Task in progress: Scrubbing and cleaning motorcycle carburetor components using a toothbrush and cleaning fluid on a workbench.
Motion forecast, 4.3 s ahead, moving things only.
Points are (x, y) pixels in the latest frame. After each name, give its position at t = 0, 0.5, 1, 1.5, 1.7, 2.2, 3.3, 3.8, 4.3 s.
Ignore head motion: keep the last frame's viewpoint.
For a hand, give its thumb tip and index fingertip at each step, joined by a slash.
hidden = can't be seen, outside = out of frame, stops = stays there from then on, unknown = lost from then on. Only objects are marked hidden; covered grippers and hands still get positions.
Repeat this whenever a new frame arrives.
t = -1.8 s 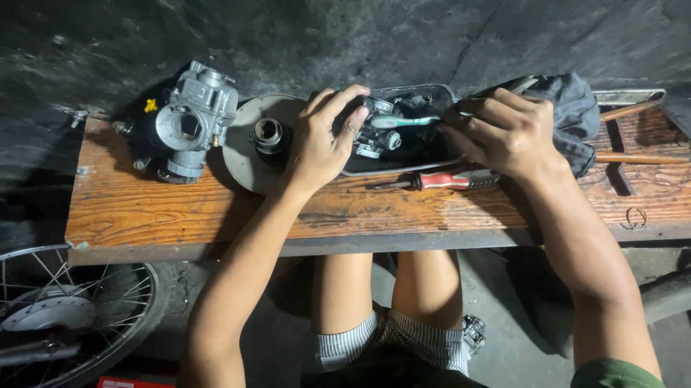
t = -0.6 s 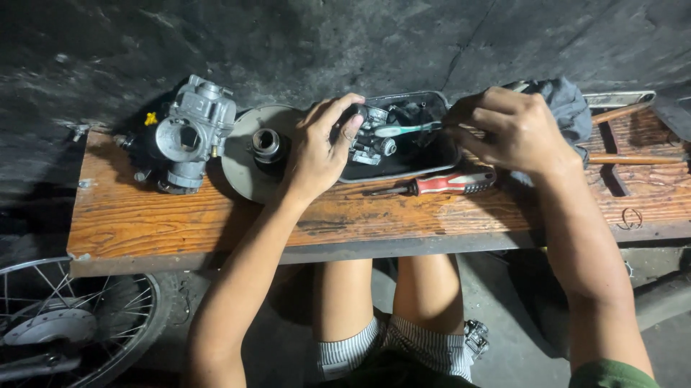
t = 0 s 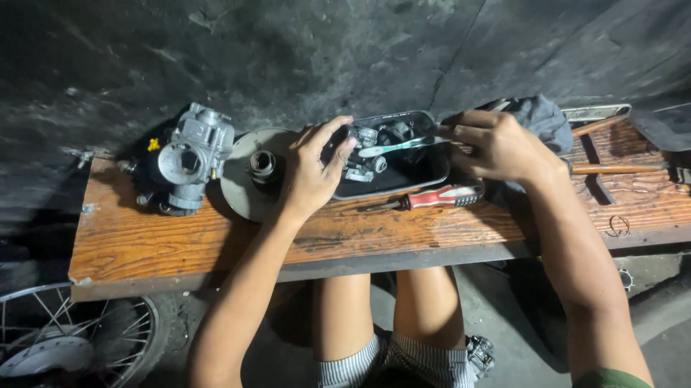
teal and white toothbrush: (406, 145) (412, 133) (402, 138) (411, 137) (413, 136) (414, 134) (406, 142) (415, 134) (408, 141)
right hand: (449, 154)/(459, 148) (451, 129)/(456, 126) (435, 135)/(440, 127) (431, 134)/(462, 133) (432, 132)/(467, 126) (434, 131)/(461, 121) (428, 141)/(458, 133) (437, 131)/(472, 127) (431, 140)/(464, 133)

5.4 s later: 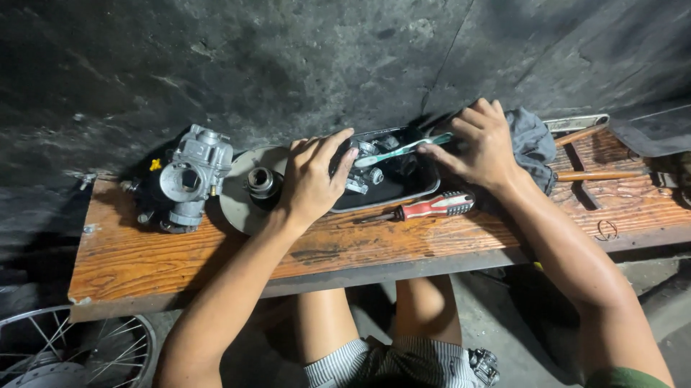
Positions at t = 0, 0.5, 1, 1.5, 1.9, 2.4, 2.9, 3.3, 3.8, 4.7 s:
right hand: (424, 148)/(459, 143) (418, 152)/(452, 147) (424, 144)/(460, 142) (420, 150)/(453, 145) (424, 150)/(446, 138) (422, 148)/(438, 136) (421, 149)/(439, 136) (429, 145)/(447, 130) (422, 150)/(441, 137) (416, 152)/(443, 140)

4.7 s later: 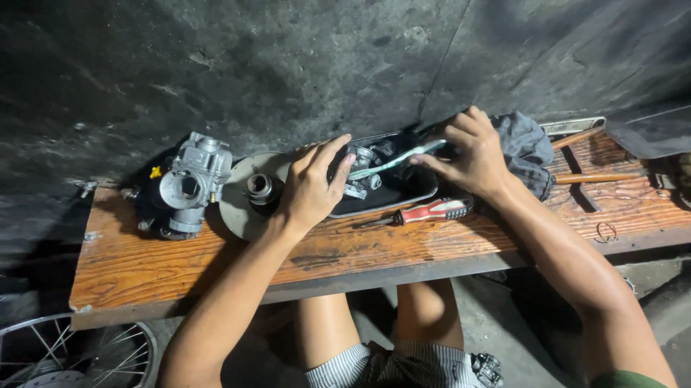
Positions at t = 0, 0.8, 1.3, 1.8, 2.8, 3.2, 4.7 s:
right hand: (414, 157)/(440, 145) (424, 149)/(445, 135) (421, 152)/(443, 139) (425, 150)/(442, 137) (424, 148)/(444, 141) (419, 150)/(444, 142) (419, 157)/(432, 140)

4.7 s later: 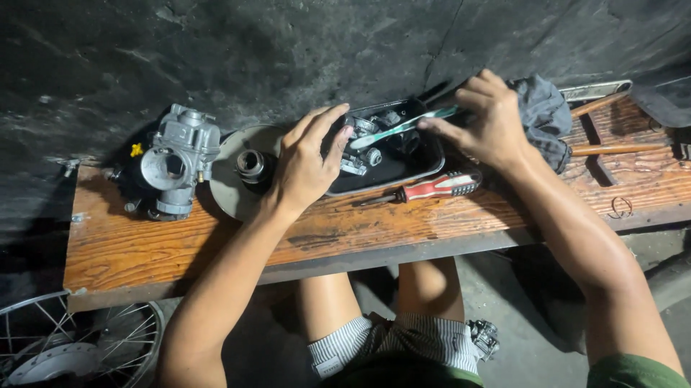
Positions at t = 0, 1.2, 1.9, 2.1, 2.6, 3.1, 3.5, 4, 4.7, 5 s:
teal and white toothbrush: (404, 127) (396, 138) (401, 135) (416, 117) (415, 125) (412, 125) (414, 118) (413, 128) (418, 123) (413, 135)
left hand: (348, 129)/(347, 107) (353, 129)/(355, 110) (351, 131)/(350, 114) (339, 131)/(340, 115) (338, 130)/(339, 117) (337, 130)/(338, 117) (336, 132)/(338, 119) (339, 139)/(342, 119) (340, 126)/(345, 106) (358, 147)/(357, 128)
right hand: (424, 127)/(439, 108) (415, 136)/(440, 121) (422, 135)/(447, 118) (437, 114)/(450, 90) (439, 123)/(455, 103) (432, 124)/(472, 118) (435, 118)/(466, 102) (433, 127)/(457, 110) (439, 122)/(471, 107) (428, 135)/(470, 120)

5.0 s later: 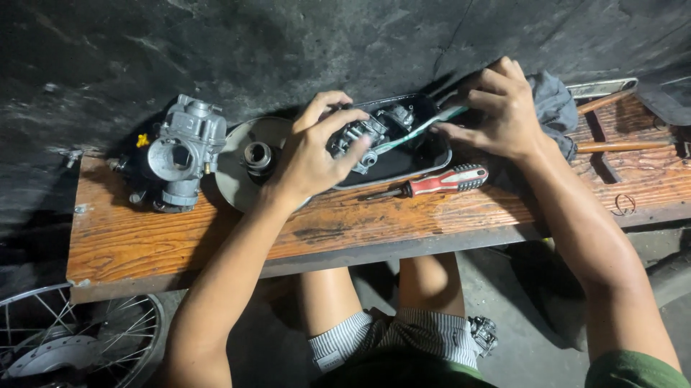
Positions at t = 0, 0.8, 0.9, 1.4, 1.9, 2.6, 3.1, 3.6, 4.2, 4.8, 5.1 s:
teal and white toothbrush: (420, 129) (425, 132) (426, 134) (424, 113) (424, 121) (420, 139) (426, 122) (431, 108) (428, 118) (432, 115) (436, 108)
left hand: (368, 139)/(366, 121) (380, 157)/(357, 104) (380, 159)/(359, 109) (371, 151)/(358, 90) (370, 140)/(352, 82) (370, 144)/(354, 85) (371, 145)/(355, 87) (371, 148)/(356, 88) (371, 147)/(355, 87) (374, 161)/(356, 88) (374, 160)/(361, 92)
right hand: (436, 129)/(478, 115) (446, 128)/(469, 102) (445, 128)/(465, 103) (448, 113)/(479, 92) (450, 119)/(483, 103) (431, 133)/(479, 122) (449, 119)/(502, 110) (450, 110)/(495, 101) (450, 115)/(502, 108) (449, 115)/(507, 108) (455, 109)/(512, 103)

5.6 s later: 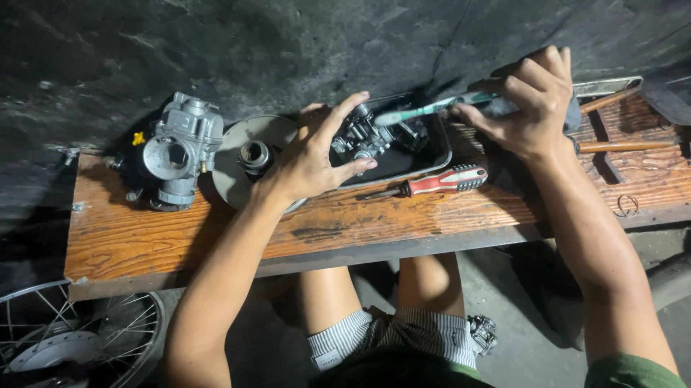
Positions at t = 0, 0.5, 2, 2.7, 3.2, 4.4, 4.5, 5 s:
teal and white toothbrush: (432, 109) (435, 118) (430, 126) (402, 137) (415, 125) (414, 126) (414, 128) (423, 116)
left hand: (371, 169)/(362, 100) (369, 151)/(360, 89) (348, 118)/(326, 72) (356, 125)/(336, 74) (356, 124)/(335, 71) (355, 123)/(332, 70) stops
right hand: (455, 103)/(511, 105) (456, 114)/(506, 103) (450, 122)/(477, 101) (419, 137)/(447, 111) (433, 129)/(456, 99) (434, 127)/(488, 125) (434, 128)/(489, 121) (445, 116)/(492, 108)

